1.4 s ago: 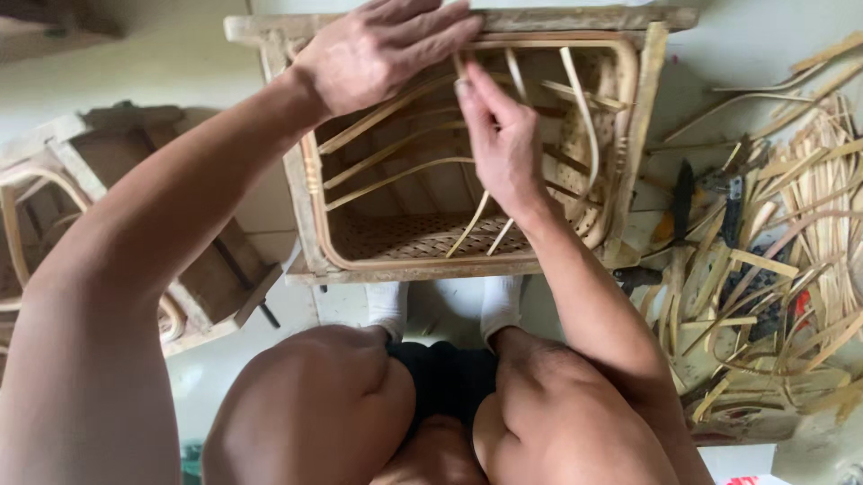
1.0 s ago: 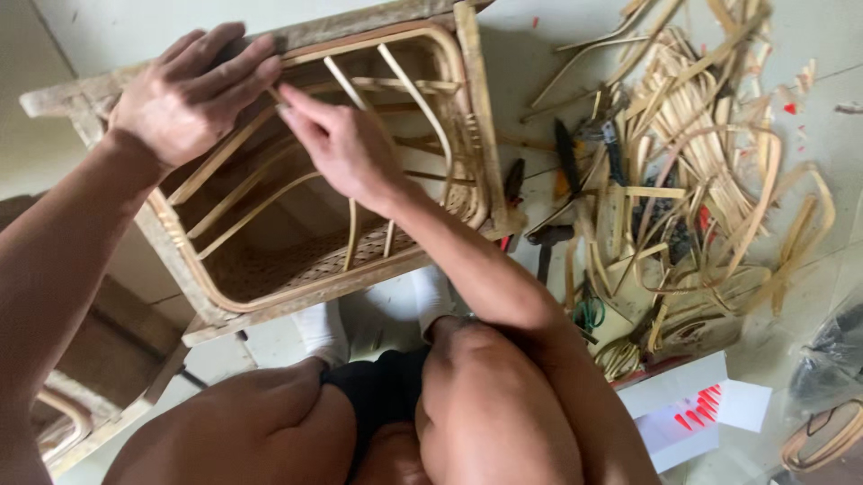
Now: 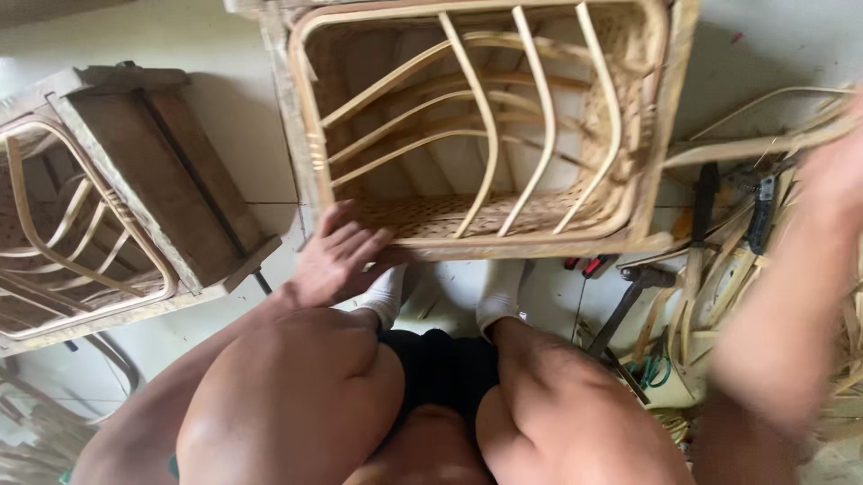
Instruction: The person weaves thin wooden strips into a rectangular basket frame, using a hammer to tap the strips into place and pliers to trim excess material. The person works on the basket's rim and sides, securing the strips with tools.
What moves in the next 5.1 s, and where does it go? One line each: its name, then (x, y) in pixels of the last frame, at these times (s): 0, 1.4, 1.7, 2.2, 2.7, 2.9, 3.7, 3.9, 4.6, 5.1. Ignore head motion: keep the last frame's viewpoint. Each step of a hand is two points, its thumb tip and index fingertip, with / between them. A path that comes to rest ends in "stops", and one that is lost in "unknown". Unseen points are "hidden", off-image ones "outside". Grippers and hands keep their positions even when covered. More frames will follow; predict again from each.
hammer with dark handle: (620, 313) (620, 313) (620, 313) (620, 313) (624, 306) (628, 299) (546, 108) (463, 39) (484, 23) (632, 12)
brownish bamboo rib strip: (762, 145) (435, 137) (429, 137) (428, 149) (430, 123) stops
left hand: (390, 262)/(389, 230) (387, 23)/outside (370, 14)/outside (388, 16)/(417, 13) (373, 275)/(409, 244) (365, 261)/(393, 240) unknown
right hand: outside (412, 51)/(414, 13) (403, 55)/(406, 24) (405, 74)/(412, 39) (601, 309)/(639, 307) (616, 313)/(641, 303) (556, 118)/(556, 141) (489, 55)/(497, 72) (491, 36)/(497, 41) (622, 33)/(616, 44)

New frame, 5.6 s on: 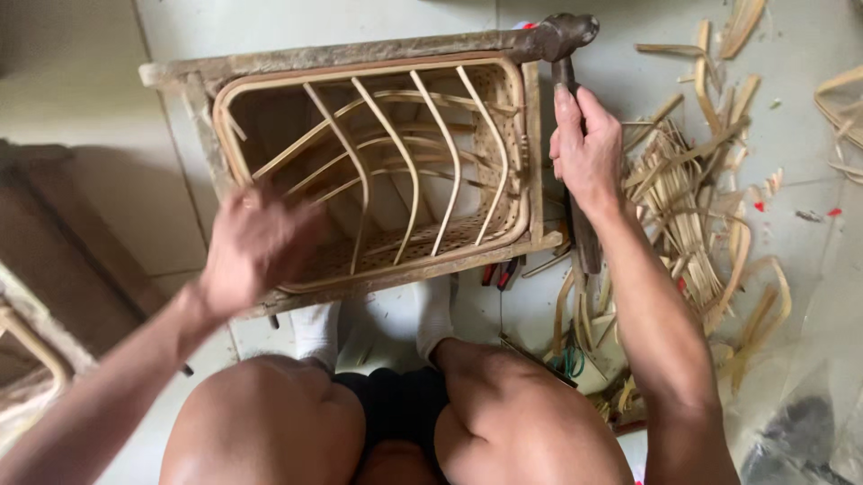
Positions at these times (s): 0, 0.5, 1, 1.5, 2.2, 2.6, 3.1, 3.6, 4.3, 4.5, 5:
hammer with dark handle: (569, 108) (368, 93) (264, 174) (266, 162) (497, 307) (497, 305) (559, 294) (538, 337) (532, 345) stops
left hand: (322, 229)/(328, 193) (337, 309)/(325, 280) (254, 279)/(245, 245) (226, 265)/(234, 241) (319, 308)/(294, 272) (347, 302)/(353, 273) (329, 314)/(369, 286) (354, 302)/(347, 273) (357, 304)/(355, 273) (352, 305)/(351, 276) (349, 306)/(352, 281)
right hand: (560, 90)/(551, 110) (371, 101)/(372, 108) (280, 191)/(273, 176) (273, 171)/(294, 182) (492, 319)/(484, 293) (502, 314)/(502, 289) (557, 306)/(559, 284) (530, 338)/(546, 330) (654, 272)/(672, 272) (667, 271)/(667, 277) (660, 200)/(666, 204)

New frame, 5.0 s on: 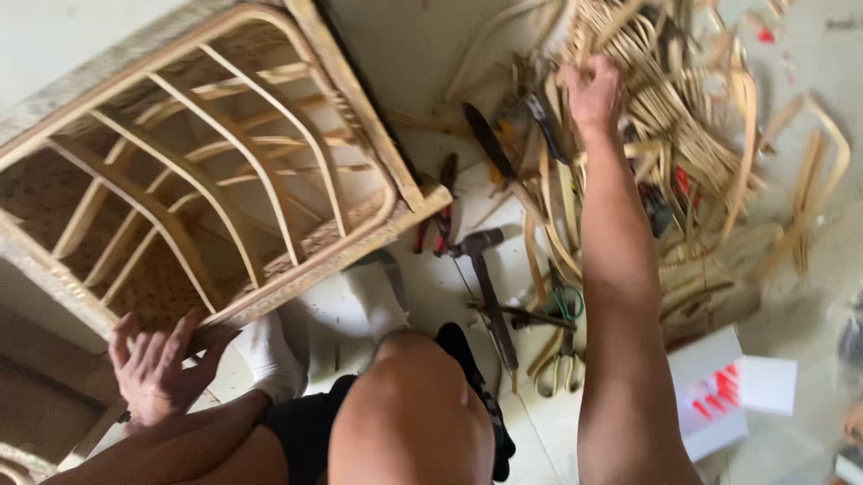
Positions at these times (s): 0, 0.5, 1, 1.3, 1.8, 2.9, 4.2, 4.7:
pale bamboo strip: (600, 43) (498, 119) (60, 270) (70, 258) (213, 236) hidden hidden hidden
yellow bamboo strip: hidden hidden hidden hidden hidden hidden outside (619, 148)
left hand: (227, 335)/(209, 312) (222, 355)/(187, 336) (187, 361)/(161, 342) (182, 366)/(155, 349) (195, 350)/(169, 333) (212, 352)/(187, 332) (213, 350)/(189, 327) (214, 332)/(191, 305)
right hand: (573, 64)/(585, 65) outside outside (0, 213)/outside (141, 129)/(116, 95) outside (567, 32)/(581, 12) (649, 97)/(674, 85)

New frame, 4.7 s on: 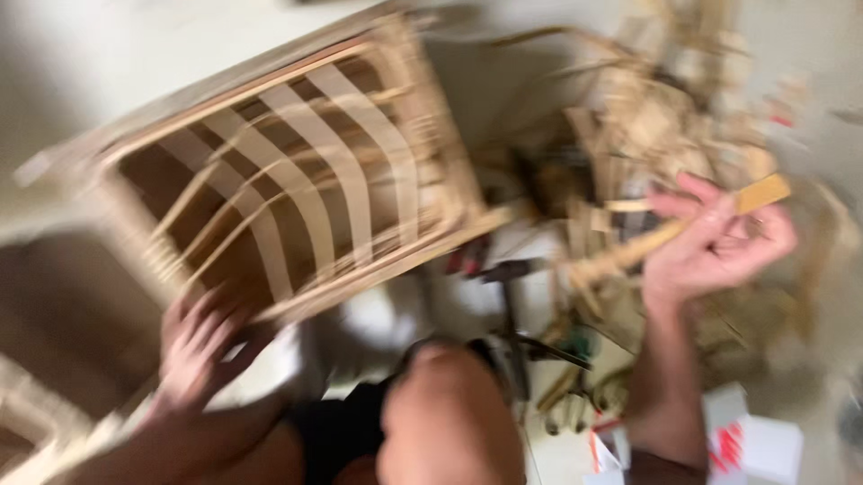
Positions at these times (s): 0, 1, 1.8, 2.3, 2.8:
yellow bamboo strip: (674, 232) (184, 219) (197, 222) (225, 226) (235, 231)
left hand: (260, 342)/(247, 313) (240, 343)/(222, 322) (148, 253)/(121, 213) (130, 165)/(136, 137) (130, 181)/(140, 143)
right hand: (707, 194)/(730, 188) (152, 170)/(129, 138) (151, 178)/(133, 144) (149, 172)/(146, 146) (175, 171)/(136, 134)

